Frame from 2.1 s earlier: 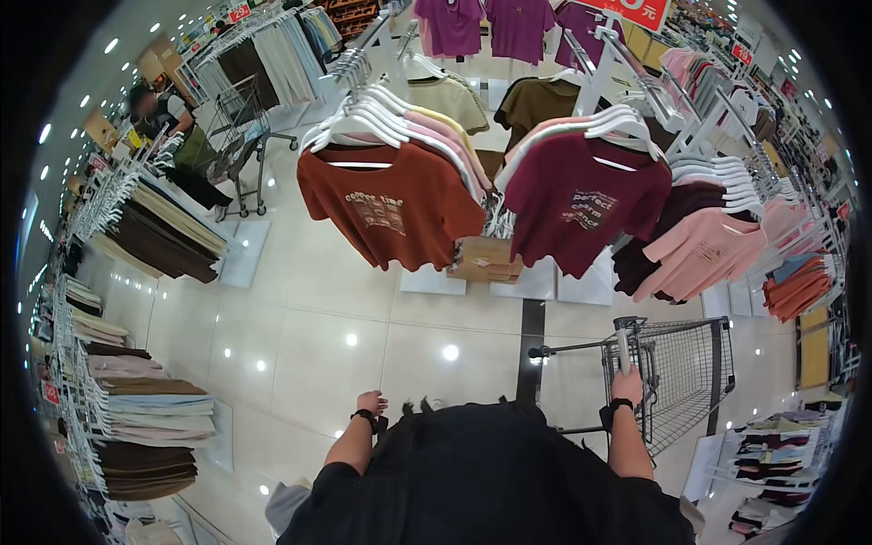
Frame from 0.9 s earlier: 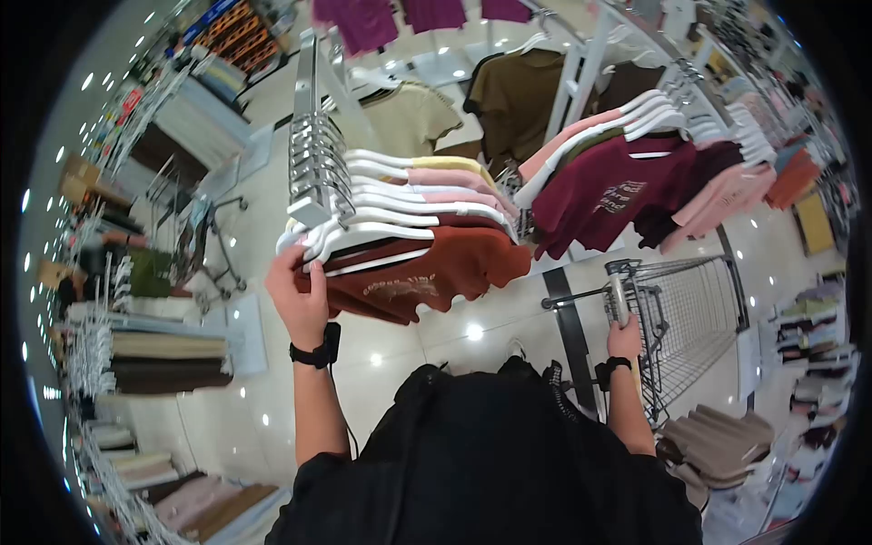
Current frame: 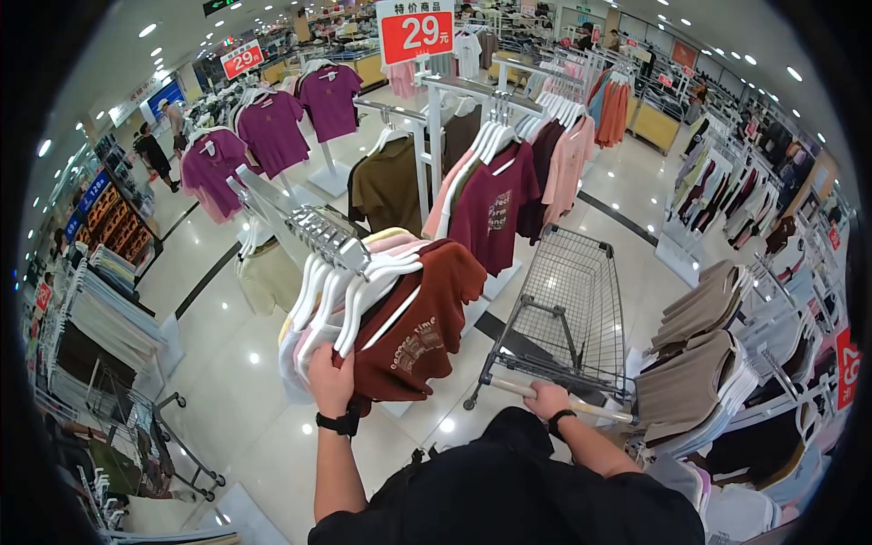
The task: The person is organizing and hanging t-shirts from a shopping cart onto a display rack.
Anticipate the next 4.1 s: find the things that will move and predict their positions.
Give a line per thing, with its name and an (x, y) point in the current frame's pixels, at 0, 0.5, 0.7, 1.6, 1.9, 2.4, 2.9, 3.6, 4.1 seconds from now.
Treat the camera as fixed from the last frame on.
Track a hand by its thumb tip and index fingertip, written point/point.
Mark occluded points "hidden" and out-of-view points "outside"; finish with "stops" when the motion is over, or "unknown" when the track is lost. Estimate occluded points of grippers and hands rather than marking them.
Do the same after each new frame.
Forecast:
metal shopping cart: (565, 313) (562, 306) (578, 300) (584, 309) (549, 328) (516, 396) (516, 396) (532, 346) (540, 344)
rust-orange printed t-shirt: (416, 327) (416, 327) (416, 327) (404, 342) (404, 367) (446, 452) (631, 342) (521, 355) (521, 355)
dark maroon t-shirt with white lettering: (411, 277) (411, 277) (411, 277) (411, 277) (411, 277) (411, 277) (411, 277) (411, 277) (397, 349)
left hand: (349, 347)/(338, 357) (354, 346)/(340, 336) (348, 353)/(337, 344) (320, 404)/(315, 391) (347, 407)/(346, 398) (448, 440)/(455, 434) (278, 393)/(279, 382) (329, 355)/(321, 350) (321, 376)/(315, 365)
right hand: (526, 399)/(532, 392) (512, 411)/(513, 402) (525, 415)/(525, 407) (523, 410)/(526, 403) (517, 414)/(520, 406) (463, 452)/(462, 424) (628, 312)/(628, 303) (533, 404)/(537, 409) (531, 414)/(535, 416)

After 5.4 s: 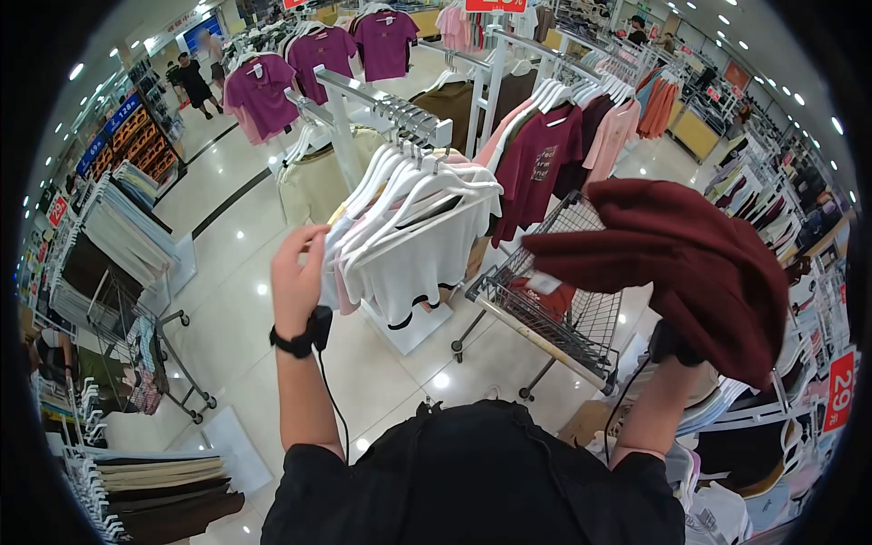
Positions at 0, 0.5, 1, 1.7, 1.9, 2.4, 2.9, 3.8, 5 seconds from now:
metal shopping cart: (565, 307) (570, 277) (572, 276) (571, 279) (571, 279) (571, 279) (566, 279) stops
dark maroon t-shirt with white lettering: (674, 266) (560, 288) (560, 288) (560, 288) (560, 288) (560, 288) (560, 288) hidden hidden
white t-shirt with black trim: (416, 262) (416, 262) (435, 263) (430, 333) (486, 363) (636, 242) (554, 280) stops
pink printed t-shirt: hidden hidden hidden (418, 255) (418, 255) (418, 255) (418, 255) (413, 272) (454, 357)
left hand: (323, 237)/(329, 231) (387, 228)/(382, 220) (379, 251)/(372, 258) (458, 345)/(442, 348) (487, 369)/(472, 364) (345, 234)/(351, 228) (363, 224)/(362, 222) (385, 244)/(376, 253) (458, 333)/(463, 321)
right hand: (656, 309)/(654, 286) (552, 343)/(557, 347) (550, 346)/(555, 348) (479, 376)/(479, 346) (466, 377)/(462, 368) (688, 266)/(688, 247) (553, 341)/(555, 345) (552, 342)/(555, 346) (497, 336)/(493, 326)

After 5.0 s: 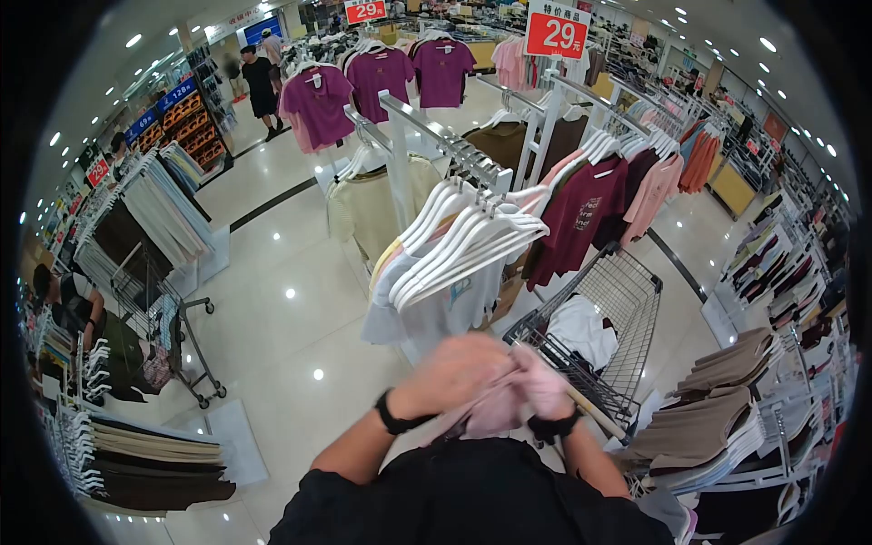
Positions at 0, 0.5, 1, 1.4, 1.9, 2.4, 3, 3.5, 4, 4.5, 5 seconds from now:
pink printed t-shirt: (497, 398) (645, 313) (612, 353) stops
pale blue t-shirt: (429, 311) (429, 311) (429, 311) (429, 311) (466, 325) (474, 312) (615, 373) (575, 335) stops
pink printed t-shirt: hidden hidden (440, 279) (440, 279) (440, 279) (440, 279) (440, 279) (440, 279) (473, 327) (464, 314) (499, 420)
left hand: (495, 375)/(501, 364) (407, 262)/(409, 253) (432, 279)/(438, 261) (449, 292)/(454, 259) (434, 307)/(427, 304) (459, 347)/(453, 346) (396, 253)/(399, 237) (417, 249)/(417, 237) (437, 278)/(434, 269) (419, 312)/(416, 312) (521, 405)/(521, 398)
right hand: (527, 381)/(524, 371) (658, 329)/(661, 325) (561, 398)/(569, 390) (561, 398)/(569, 391) (564, 399)/(570, 391) (532, 403)/(544, 381) (639, 376)/(649, 354) (572, 406)/(585, 395) (573, 405)/(581, 397) (572, 399)/(579, 393) (481, 415)/(480, 391)

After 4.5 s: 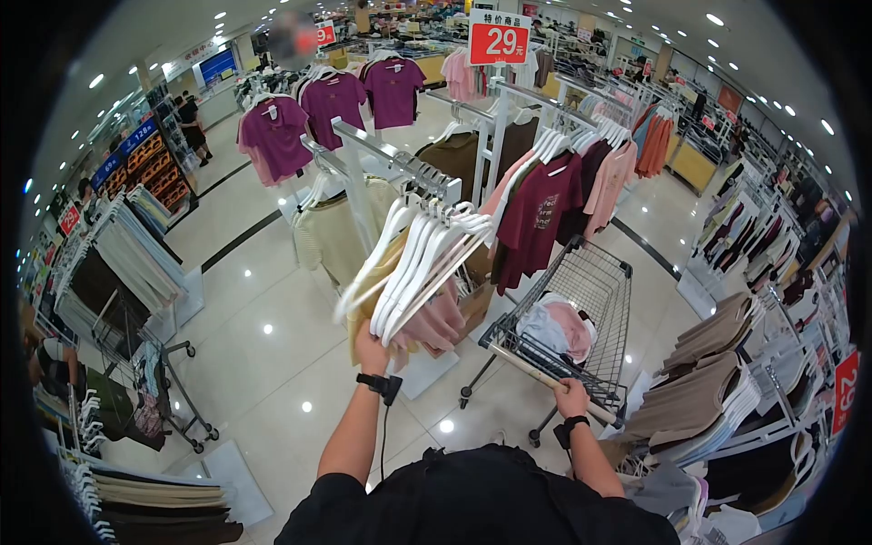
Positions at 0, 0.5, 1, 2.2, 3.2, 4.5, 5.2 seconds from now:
metal shopping cart: (570, 324) (571, 320) (571, 320) (571, 320) (571, 320) (627, 291) (634, 268)
pink printed t-shirt: (429, 320) (476, 415) (634, 319) (555, 307) stops
yellow t-shirt: (371, 286) (371, 286) (371, 286) (428, 332) (554, 336) (558, 328) (558, 328)
left hand: (390, 327)/(387, 327) (499, 400)/(499, 394) (362, 258)/(362, 247) (441, 364)/(435, 369) (480, 405)/(479, 398) (527, 350)/(529, 328) (542, 338)/(540, 330)
right hand: (555, 391)/(561, 384) (466, 418)/(461, 395) (650, 323)/(661, 309) (500, 404)/(508, 382) (569, 361)/(574, 361) (613, 395)/(613, 395) (619, 379)/(619, 380)

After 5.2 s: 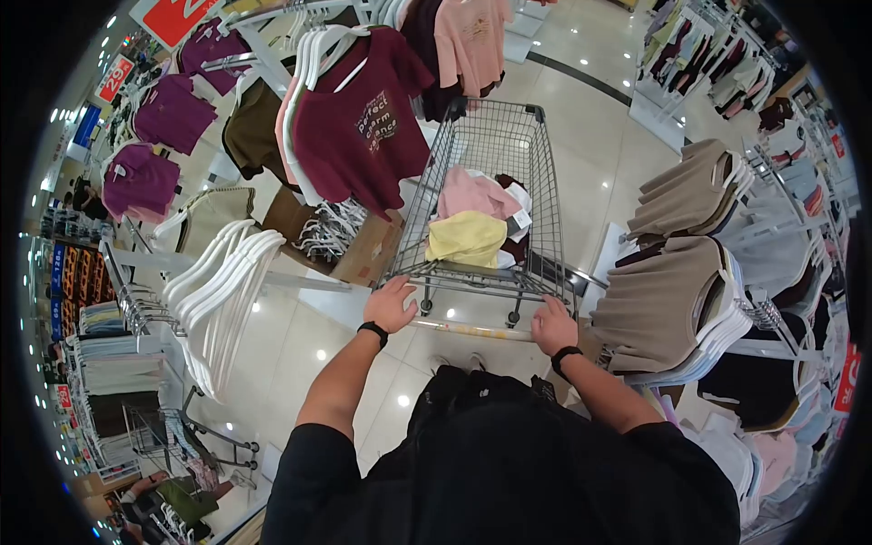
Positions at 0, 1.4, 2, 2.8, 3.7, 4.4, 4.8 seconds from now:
metal shopping cart: (485, 204) (489, 213) (488, 222) (480, 211) (479, 172) (499, 181) (495, 196)
left hand: (413, 303)/(412, 289) (419, 306)/(414, 305) (425, 314)/(420, 311) (418, 285)/(416, 285) (418, 264)/(415, 266) (452, 275)/(449, 280) (458, 291)/(453, 296)
right hand: (537, 320)/(538, 320) (549, 311)/(552, 302) (555, 305)/(555, 304) (556, 288)/(557, 289) (548, 237)/(547, 238) (552, 245)/(552, 248) (548, 263)/(550, 260)

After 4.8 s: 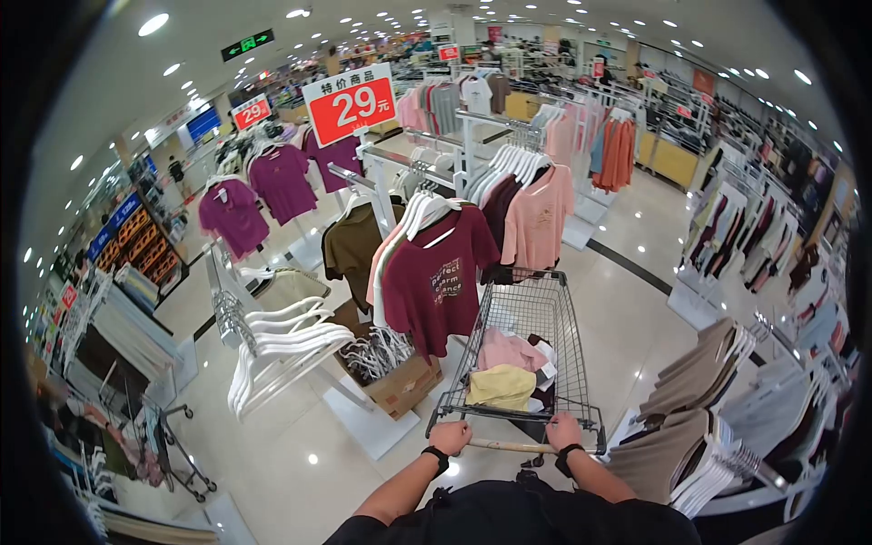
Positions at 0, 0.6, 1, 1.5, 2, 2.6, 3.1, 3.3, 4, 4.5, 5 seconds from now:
metal shopping cart: (518, 361) (501, 375) (496, 388) (509, 392) (497, 389) (482, 392) (466, 400) (461, 397) (480, 397) (495, 385) (492, 379)
yellow t-shirt: (501, 386) (501, 386) (501, 386) (501, 386) (501, 386) (501, 386) (501, 386) (501, 386) (501, 386) (501, 386) (477, 409)
left hand: (469, 429)/(463, 433) (453, 438)/(445, 444) (447, 447)/(442, 452) (447, 440)/(444, 444) (442, 438)/(440, 443) (441, 443)/(434, 442) (422, 441)/(417, 441) (418, 437)/(414, 439) (427, 436)/(422, 438) stops
right hand: (550, 425)/(553, 424) (541, 430)/(544, 430) (534, 440)/(536, 438) (529, 449)/(531, 447) (521, 449)/(523, 446) (517, 446)/(519, 446) (504, 457)/(505, 458) (503, 456)/(504, 457) (510, 452)/(511, 452) (514, 410)/(516, 412) (483, 413)/(484, 412)

